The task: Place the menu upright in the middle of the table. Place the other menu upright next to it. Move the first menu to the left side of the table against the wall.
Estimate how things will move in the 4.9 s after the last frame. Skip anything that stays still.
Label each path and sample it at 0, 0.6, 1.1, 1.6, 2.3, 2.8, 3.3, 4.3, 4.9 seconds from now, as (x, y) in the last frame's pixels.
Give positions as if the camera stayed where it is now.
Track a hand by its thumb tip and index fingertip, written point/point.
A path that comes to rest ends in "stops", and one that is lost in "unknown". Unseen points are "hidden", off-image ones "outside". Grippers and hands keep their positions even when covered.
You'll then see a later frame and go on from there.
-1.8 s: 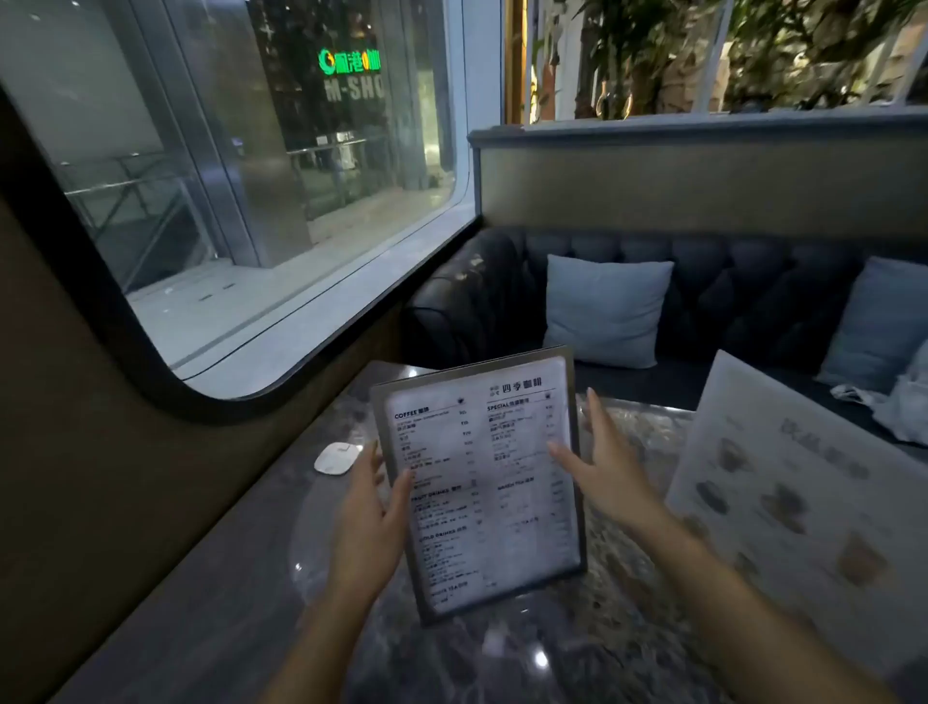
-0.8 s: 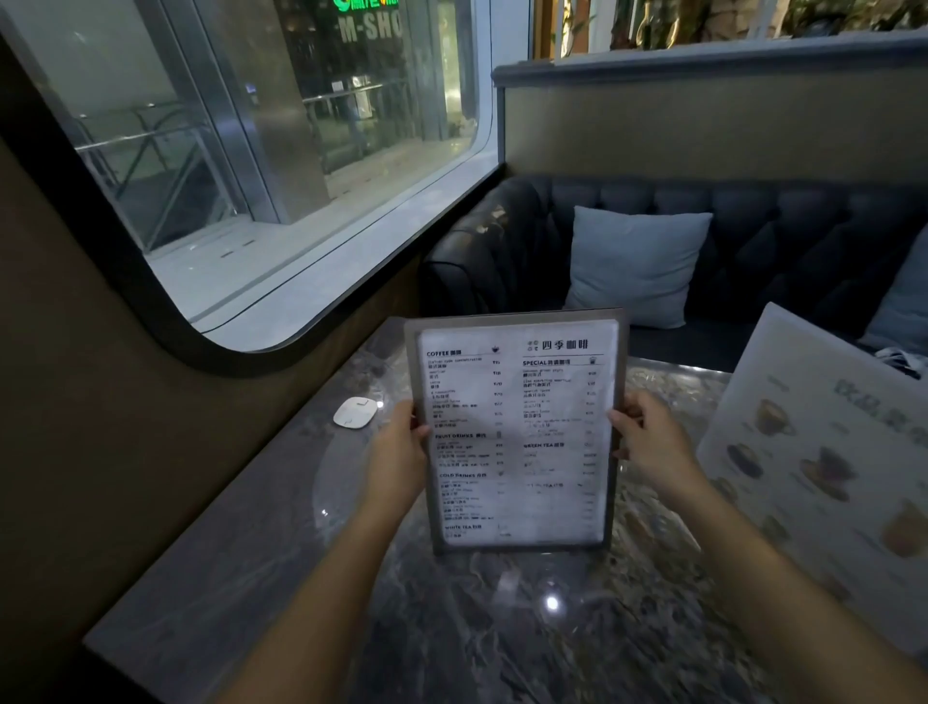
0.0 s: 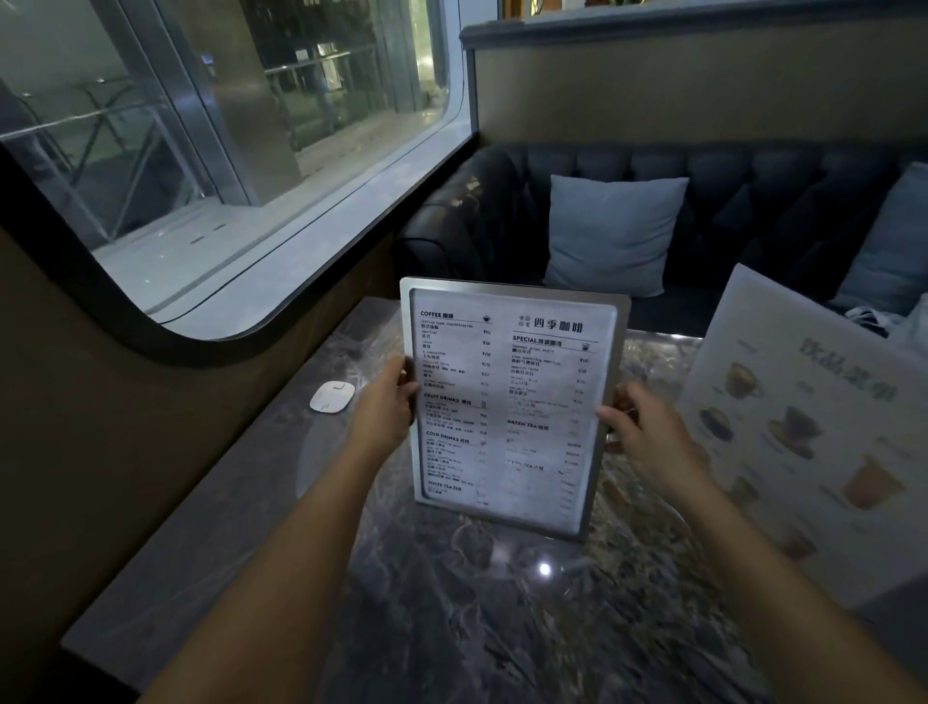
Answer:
illustrated drinks menu in clear stand: (798, 437) (798, 437) (798, 437) (819, 460) (811, 474) (787, 483) (785, 472) (802, 483) (802, 483)
left hand: (410, 381)/(419, 370) (442, 320)/(415, 286) (807, 303)/(806, 238) (845, 305)/(807, 298) (782, 361)/(753, 281) (693, 473)/(682, 421) (694, 509)/(683, 451) (488, 439)/(492, 442) (421, 415)/(435, 418)
right hand: (599, 402)/(596, 408) (649, 404)/(648, 399) (920, 479)/(910, 486) outside outside (898, 566)/(887, 576) (878, 537)/(870, 537) (583, 513)/(588, 494) (557, 485)/(583, 459)

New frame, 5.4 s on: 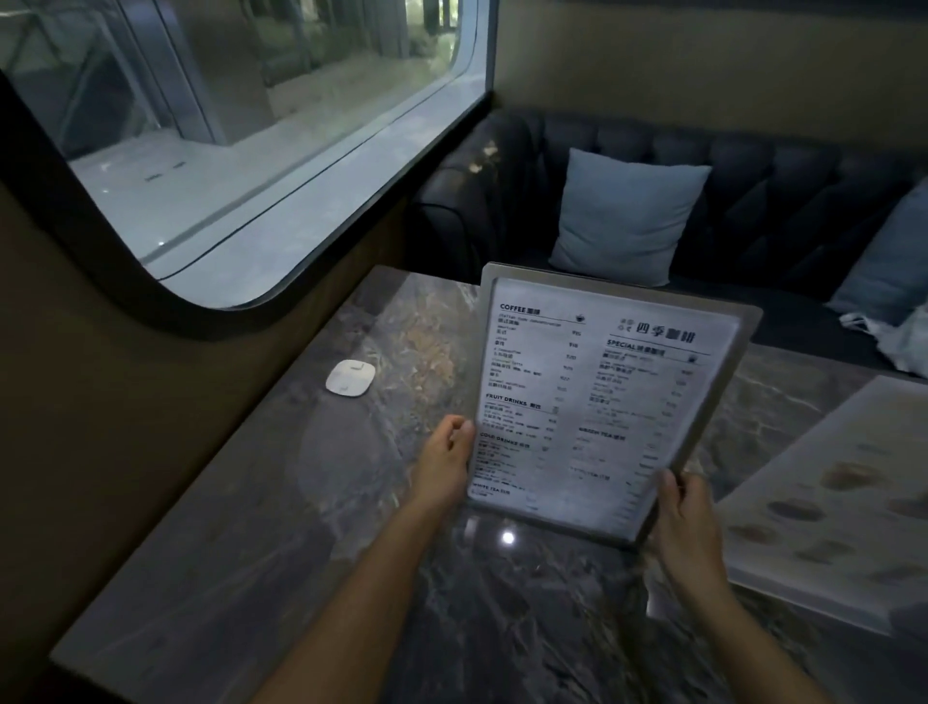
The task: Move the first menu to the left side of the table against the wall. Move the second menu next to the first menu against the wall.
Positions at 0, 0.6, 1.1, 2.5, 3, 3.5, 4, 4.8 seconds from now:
gray-framed text coffee menu: (583, 409) (480, 412) (246, 472) (117, 501) (68, 493) (53, 494) outside outside
left hand: (472, 419)/(483, 436) (377, 448)/(397, 460) (143, 563)/(175, 558) (109, 693)/(94, 669) (100, 683)/(79, 677) (97, 683)/(74, 684) (153, 619)/(135, 616) (621, 531)/(599, 489)
right hand: (661, 466)/(656, 479) (572, 447)/(565, 464) (379, 460)/(384, 475) (272, 538)/(258, 491) (223, 514)/(226, 472) (207, 504)/(223, 478) (307, 504)/(319, 441) (750, 608)/(792, 558)

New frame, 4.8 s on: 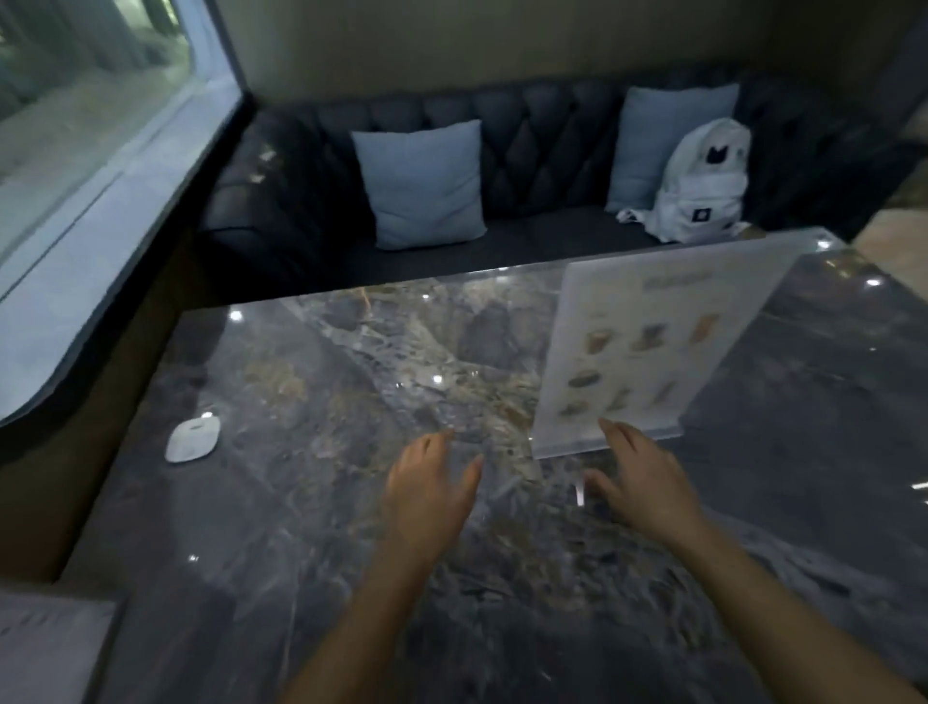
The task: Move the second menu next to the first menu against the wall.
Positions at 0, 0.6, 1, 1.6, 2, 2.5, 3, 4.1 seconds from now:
illustrated drinks menu in clear stand: (642, 351) (642, 351) (631, 356) (413, 353) (216, 370) (67, 392) (49, 395) outside
left hand: (476, 456)/(452, 431) (557, 401)/(545, 383) (532, 403)/(543, 385) (335, 436)/(348, 429) (132, 483)/(150, 473) (16, 554)/(37, 529) (17, 542)/(43, 534) (27, 495)/outside
right hand: (586, 465)/(602, 415) (697, 385)/(710, 357) (697, 370)/(698, 370) (489, 342)/(483, 339) (308, 344)/(311, 347) (156, 344)/(154, 348) (109, 358)/(101, 359) (80, 397)/(82, 372)

